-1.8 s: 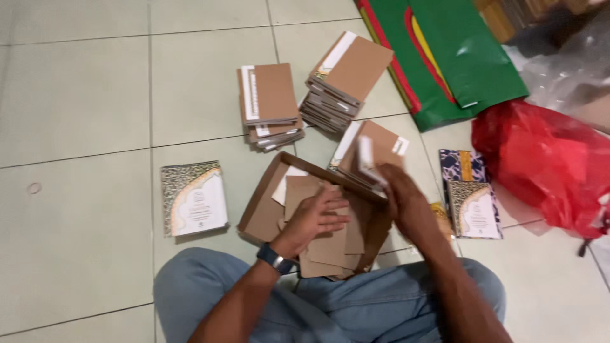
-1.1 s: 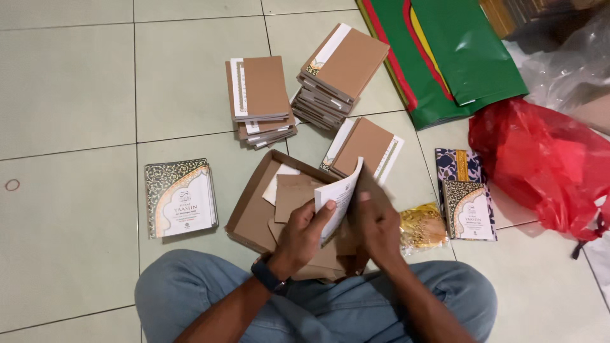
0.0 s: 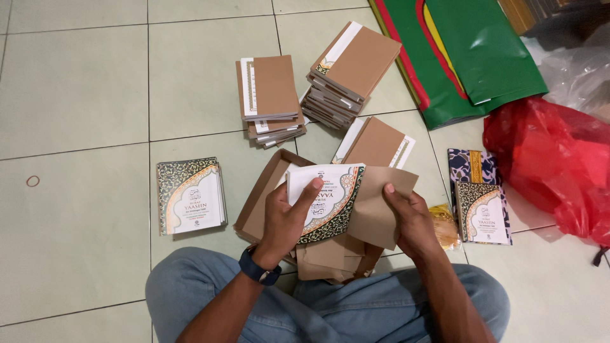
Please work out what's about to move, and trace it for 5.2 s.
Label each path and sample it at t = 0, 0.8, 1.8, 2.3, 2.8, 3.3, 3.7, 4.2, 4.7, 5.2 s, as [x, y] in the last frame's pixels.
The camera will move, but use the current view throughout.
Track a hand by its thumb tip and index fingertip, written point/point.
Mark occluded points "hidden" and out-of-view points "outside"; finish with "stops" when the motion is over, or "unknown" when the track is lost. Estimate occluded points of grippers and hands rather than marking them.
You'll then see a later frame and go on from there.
Yaasiin booklet: [325, 201] [307, 186] [346, 209] [345, 218] [332, 220] [334, 218] [331, 212] [314, 207] [310, 198] [293, 184]
brown paper sheet: [382, 206] [393, 191] [321, 254] [321, 254] hidden hidden hidden hidden hidden hidden
brown paper sheet: hidden hidden hidden hidden [369, 213] [383, 208] [394, 199] [391, 192] [313, 250] [313, 250]
left hand: [323, 186]/[327, 195] [289, 180]/[298, 175] [314, 194]/[329, 199] [348, 216]/[354, 215] [336, 199]/[340, 205] [333, 207]/[342, 213] [323, 201]/[337, 207] [279, 192]/[307, 185] [287, 167]/[294, 161] [277, 182]/[276, 174]
right hand: [389, 192]/[380, 193] [402, 180]/[391, 181] [362, 212]/[363, 201] [351, 211]/[359, 184] [370, 196]/[360, 216] [390, 186]/[382, 199] [400, 178]/[390, 186] [404, 175]/[397, 184] [349, 220]/[346, 203] [304, 249]/[295, 233]

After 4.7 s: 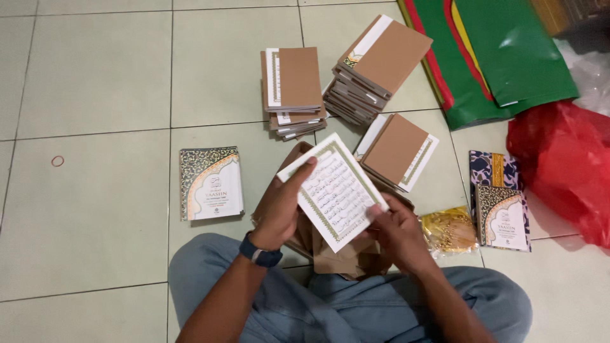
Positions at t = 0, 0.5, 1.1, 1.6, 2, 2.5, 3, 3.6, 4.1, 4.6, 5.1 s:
Yaasiin booklet: [334, 191] [321, 175] [216, 177] [212, 183] stops
Yaasiin booklet: [399, 152] [399, 152] [399, 152] [399, 151] [349, 184] [361, 247] [346, 181] [352, 201] [352, 199] [350, 196] [338, 184]
brown paper sheet: hidden hidden hidden hidden hidden hidden hidden [389, 209] [400, 209] [401, 207] [400, 201]
left hand: [319, 158]/[322, 153] [304, 174]/[302, 165] [192, 184]/[183, 177] [193, 175]/[164, 158] [331, 156]/[351, 161] [350, 191]/[361, 208] [324, 172]/[328, 171] [356, 185]/[359, 187] [344, 177]/[350, 182] [336, 173]/[343, 179] [311, 169]/[320, 166]
right hand: [373, 216]/[369, 199] [328, 242]/[320, 226] [370, 210]/[371, 185] [389, 188]/[390, 169] [368, 200]/[369, 190] [382, 215]/[382, 194] [378, 200]/[388, 197] [390, 203]/[383, 212] [413, 188]/[403, 194] [410, 185]/[399, 188] [415, 185]/[405, 188]

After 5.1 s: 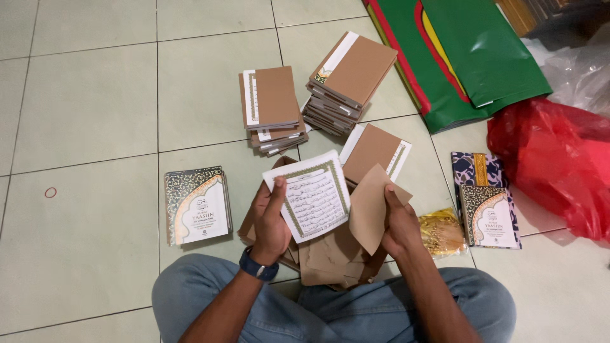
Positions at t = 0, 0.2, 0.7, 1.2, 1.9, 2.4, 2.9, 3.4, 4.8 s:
Yaasiin booklet: [309, 196] [301, 193] [274, 187] [269, 184] [271, 183] [310, 212] [309, 209] [327, 200] [318, 210]
brown paper sheet: [376, 208] [381, 205] [376, 195] [335, 227] [329, 226] [315, 258] stops
left hand: [280, 184]/[291, 181] [264, 184]/[276, 178] [233, 184]/[249, 169] [233, 181]/[250, 168] [236, 180]/[256, 169] [293, 184]/[299, 188] [280, 185]/[289, 196] [304, 207]/[308, 182] [321, 215]/[331, 202]
right hand: [390, 191]/[382, 195] [396, 193]/[389, 196] [382, 193]/[386, 196] [308, 273]/[316, 223] [316, 267]/[296, 229] [329, 237]/[327, 227] [361, 228]/[337, 196] [375, 219]/[360, 184] [361, 198]/[361, 192]

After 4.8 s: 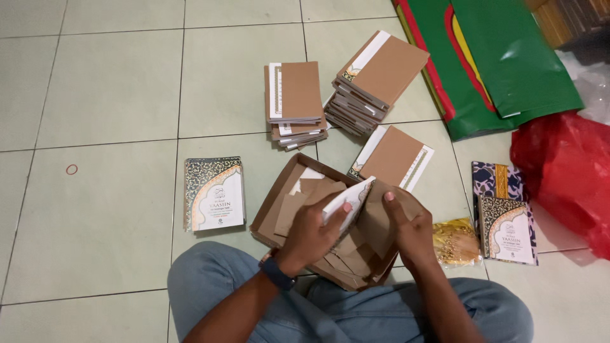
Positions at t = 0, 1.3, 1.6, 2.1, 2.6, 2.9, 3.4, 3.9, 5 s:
Yaasiin booklet: [345, 208] [317, 196] [307, 194] [309, 200] [373, 196] [361, 210] [220, 171] [223, 173] [226, 179]
brown paper sheet: [389, 215] [381, 212] [384, 211] [335, 247] stops
left hand: [347, 214]/[357, 201] [300, 194]/[309, 191] [273, 181]/[280, 172] [288, 177]/[298, 176] [350, 215]/[344, 207] [337, 205]/[341, 206] [209, 184]/[186, 198] [210, 191]/[190, 200] [353, 196]/[356, 187]
right hand: [386, 199]/[385, 194] [396, 191]/[394, 190] [396, 196]/[397, 195] [364, 202]/[365, 198] [405, 191]/[405, 181] [394, 198]/[394, 185] [303, 304]/[304, 309] outside [405, 217]/[397, 186]

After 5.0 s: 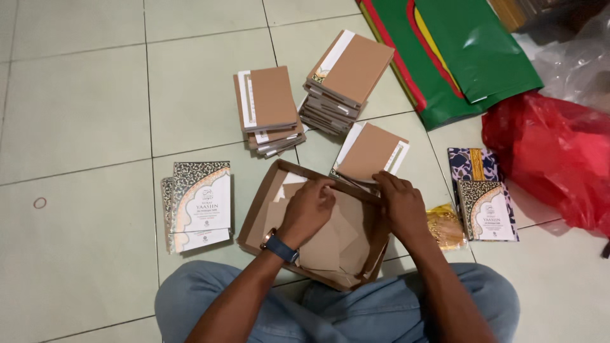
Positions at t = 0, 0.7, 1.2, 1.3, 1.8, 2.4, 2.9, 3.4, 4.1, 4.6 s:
Yaasiin booklet: [372, 157] [352, 198] [341, 208] [341, 206] [331, 210] [320, 201] [330, 202] [334, 205] [337, 207] [339, 207]
brown paper sheet: hidden hidden [384, 205] [389, 204] [380, 209] [374, 194] [384, 174] [386, 173] [386, 173] [393, 170]
left hand: [332, 199]/[335, 190] [353, 216]/[359, 202] [341, 202]/[347, 216] [338, 199]/[340, 215] [332, 196]/[332, 215] [309, 179]/[320, 199] [323, 194]/[325, 220] [319, 204]/[328, 215] [319, 206]/[329, 213] [321, 208]/[335, 208]
right hand: [387, 213]/[376, 183] [348, 213]/[356, 189] [386, 191]/[383, 189] [395, 185]/[389, 188] [386, 185]/[381, 187] [381, 190]/[378, 185] [378, 184]/[381, 197] [383, 182]/[384, 193] [382, 182]/[382, 198] [393, 176]/[388, 188]

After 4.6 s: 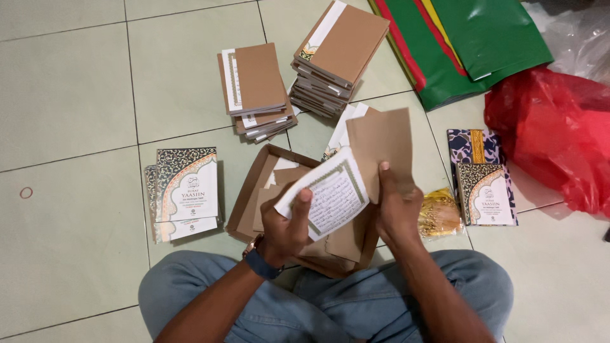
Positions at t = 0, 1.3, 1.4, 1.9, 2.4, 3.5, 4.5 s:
Yaasiin booklet: [324, 195] [329, 197] [339, 195] [331, 198] [315, 199] [320, 197] [305, 191]
brown paper sheet: [381, 154] [341, 244] stops
left hand: [305, 196]/[321, 196] [312, 191]/[325, 201] [308, 172]/[332, 179] [323, 189]/[335, 198] [319, 182]/[299, 158] [319, 186]/[323, 180] [301, 176]/[307, 179]
right hand: [384, 161]/[379, 174] [363, 199]/[362, 186] [370, 183]/[366, 174] [324, 204]/[350, 162] [364, 185]/[360, 194] [376, 179]/[377, 175] [361, 194]/[371, 192]

